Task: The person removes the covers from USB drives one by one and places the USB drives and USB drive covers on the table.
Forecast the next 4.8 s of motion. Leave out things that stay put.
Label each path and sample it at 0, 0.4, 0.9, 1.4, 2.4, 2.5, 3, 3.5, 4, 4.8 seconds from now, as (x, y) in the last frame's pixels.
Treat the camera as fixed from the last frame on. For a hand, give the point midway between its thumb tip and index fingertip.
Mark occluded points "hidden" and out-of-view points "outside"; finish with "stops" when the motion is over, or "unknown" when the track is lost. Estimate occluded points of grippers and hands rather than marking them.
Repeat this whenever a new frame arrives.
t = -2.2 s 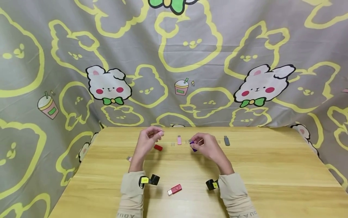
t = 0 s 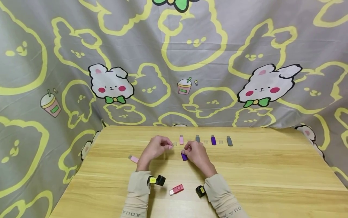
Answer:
red USB drive: (177, 190) (177, 190) (177, 190) (176, 190) (179, 161) (180, 157) (188, 149) (189, 147) (188, 147) (208, 145)
clear USB cover: (171, 193) (171, 193) (171, 193) (171, 192) (175, 160) (176, 155) (183, 147) (185, 146) (184, 145) (177, 141)
left hand: (172, 148) (176, 154) (176, 152) (163, 138) (166, 137) (169, 138) (182, 146) (186, 147) (184, 144) (177, 142)
right hand: (184, 152) (187, 151) (182, 167) (174, 190) (177, 165) (179, 160) (186, 151) (188, 149) (189, 149) (207, 143)

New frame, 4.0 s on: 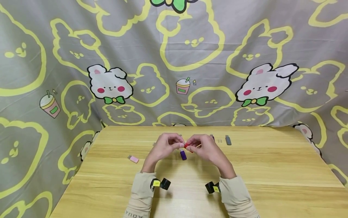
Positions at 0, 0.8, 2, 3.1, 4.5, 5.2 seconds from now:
red USB drive: (187, 146) (207, 144) (200, 154) stops
clear USB cover: (183, 145) (176, 140) (193, 154) stops
left hand: (183, 144) (176, 141) (193, 153) (183, 140) (136, 127) (146, 129)
right hand: (188, 148) (206, 142) (202, 151) (199, 150) (158, 148) (165, 149)

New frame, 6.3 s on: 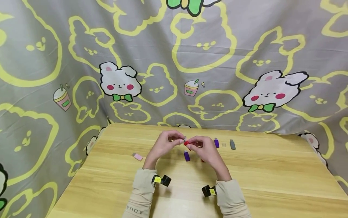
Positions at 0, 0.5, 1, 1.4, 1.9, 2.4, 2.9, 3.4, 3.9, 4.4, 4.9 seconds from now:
red USB drive: (188, 143) (188, 144) (189, 144) (191, 143) (207, 142) (218, 151) (215, 155) (218, 155) stops
clear USB cover: (184, 141) (184, 142) (185, 142) (186, 141) (175, 134) (183, 139) (192, 144) (205, 151) (213, 155) stops
left hand: (185, 141) (185, 142) (187, 141) (185, 139) (174, 134) (183, 139) (193, 144) (207, 151) (214, 155) (211, 151) (160, 126)
right hand: (187, 146) (188, 147) (190, 146) (193, 146) (208, 142) (219, 149) (216, 153) (221, 155) (224, 153) (223, 150) (188, 145)

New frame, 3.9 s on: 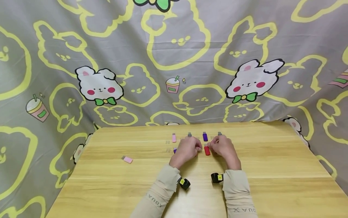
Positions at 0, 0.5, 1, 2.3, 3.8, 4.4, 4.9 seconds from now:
pink USB drive: (128, 160) (128, 160) hidden (125, 158) (169, 145) (176, 144) (179, 145)
clear USB cover: (123, 157) (123, 157) (123, 157) (122, 157) (163, 144) (171, 143) (175, 144)
left hand: (202, 150) (198, 146) (144, 126) (96, 131) (149, 131) (171, 143) (176, 144)
right hand: (211, 147) (210, 144) (173, 143) (125, 161) (168, 146) (174, 145) (177, 147)

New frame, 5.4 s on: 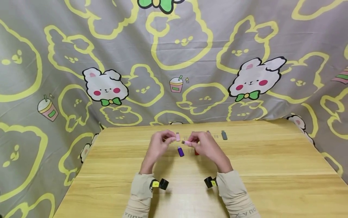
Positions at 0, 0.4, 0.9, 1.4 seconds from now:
pink USB drive: (188, 143) (209, 135) (227, 141) (230, 148)
clear USB cover: (176, 139) (166, 138) (176, 141) (206, 147)
left hand: (175, 139) (166, 137) (177, 141) (206, 147)
right hand: (188, 145) (209, 136) (228, 141) (233, 148)

